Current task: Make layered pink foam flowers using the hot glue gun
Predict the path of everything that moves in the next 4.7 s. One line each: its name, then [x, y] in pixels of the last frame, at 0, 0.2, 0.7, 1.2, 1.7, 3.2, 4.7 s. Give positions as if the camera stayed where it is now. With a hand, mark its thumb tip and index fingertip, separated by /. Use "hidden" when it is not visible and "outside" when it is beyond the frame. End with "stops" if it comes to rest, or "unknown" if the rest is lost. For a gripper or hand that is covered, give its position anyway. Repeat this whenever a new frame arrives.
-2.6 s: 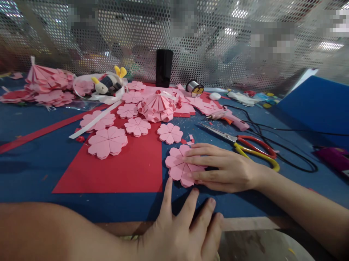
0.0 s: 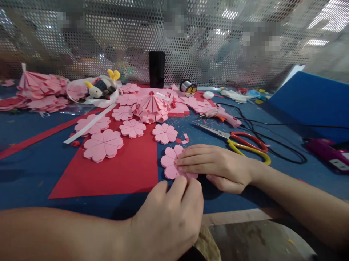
left hand: [193, 200]/[197, 186] [201, 207]/[199, 205] [216, 244]/[221, 230] [218, 251]/[228, 236] [212, 247]/[226, 236] [212, 241]/[233, 228] [214, 246]/[216, 231]

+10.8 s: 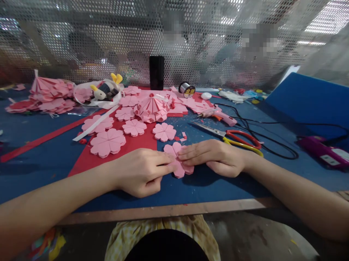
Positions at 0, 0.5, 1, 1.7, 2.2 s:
left hand: [161, 176]/[178, 171] [170, 186]/[180, 167] [171, 210]/[183, 163] [177, 199]/[193, 163] [186, 185]/[191, 183]
right hand: [207, 168]/[183, 169] [208, 168]/[187, 172] [209, 168]/[189, 171] [216, 134]/[226, 141] [237, 146]/[239, 143]

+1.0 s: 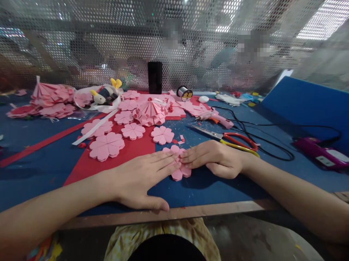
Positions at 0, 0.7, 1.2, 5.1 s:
left hand: [169, 212]/[180, 166] [175, 202]/[191, 165] [184, 187]/[188, 186] [188, 182]/[190, 182]
right hand: [206, 170]/[186, 173] [213, 136]/[222, 143] [234, 148]/[236, 145] unknown

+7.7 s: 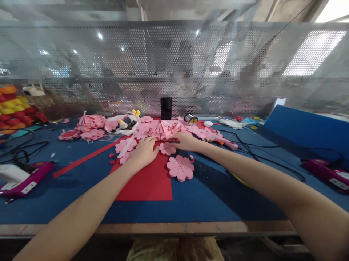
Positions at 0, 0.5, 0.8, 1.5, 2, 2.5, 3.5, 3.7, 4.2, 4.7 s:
pink hot glue gun: [221, 139] [221, 139] [221, 139] [221, 139] [221, 139] [221, 138] [213, 134] [209, 138] [206, 140] [206, 140]
small red foam piece: hidden [182, 129] [181, 129] [191, 142] [188, 161] [182, 153] [181, 153] [183, 154] stops
left hand: [157, 146]/[158, 141] [158, 145]/[161, 145] [170, 154]/[175, 152] [187, 190]/[193, 170] [191, 160]/[193, 160] [184, 155]/[182, 152] stops

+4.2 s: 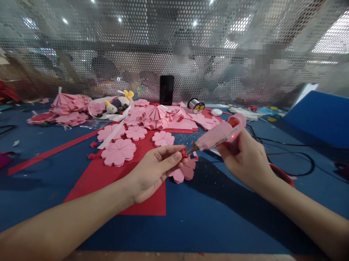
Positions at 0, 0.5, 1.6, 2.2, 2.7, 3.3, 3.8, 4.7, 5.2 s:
layered pink foam flower: [182, 167] [182, 167] [182, 167] [182, 167] [177, 164] [166, 165] [165, 165] stops
pink hot glue gun: [221, 134] [221, 134] [233, 138] [229, 135] stops
small red foam piece: [184, 154] [185, 155] [180, 152] [166, 136] [173, 143] [176, 148] [174, 143] stops
left hand: [184, 154]/[184, 149] [183, 154]/[184, 149] [179, 152]/[179, 147] [166, 135]/[166, 133] [172, 141]/[172, 139] [174, 146]/[174, 145] [172, 143]/[171, 142] stops
right hand: [219, 144]/[227, 140] [221, 143]/[230, 144] [221, 144]/[234, 136] [221, 135]/[222, 133] [199, 173]/[190, 174] [198, 154]/[194, 155] [185, 160]/[188, 160] [193, 161]/[185, 162] [192, 162]/[191, 164]

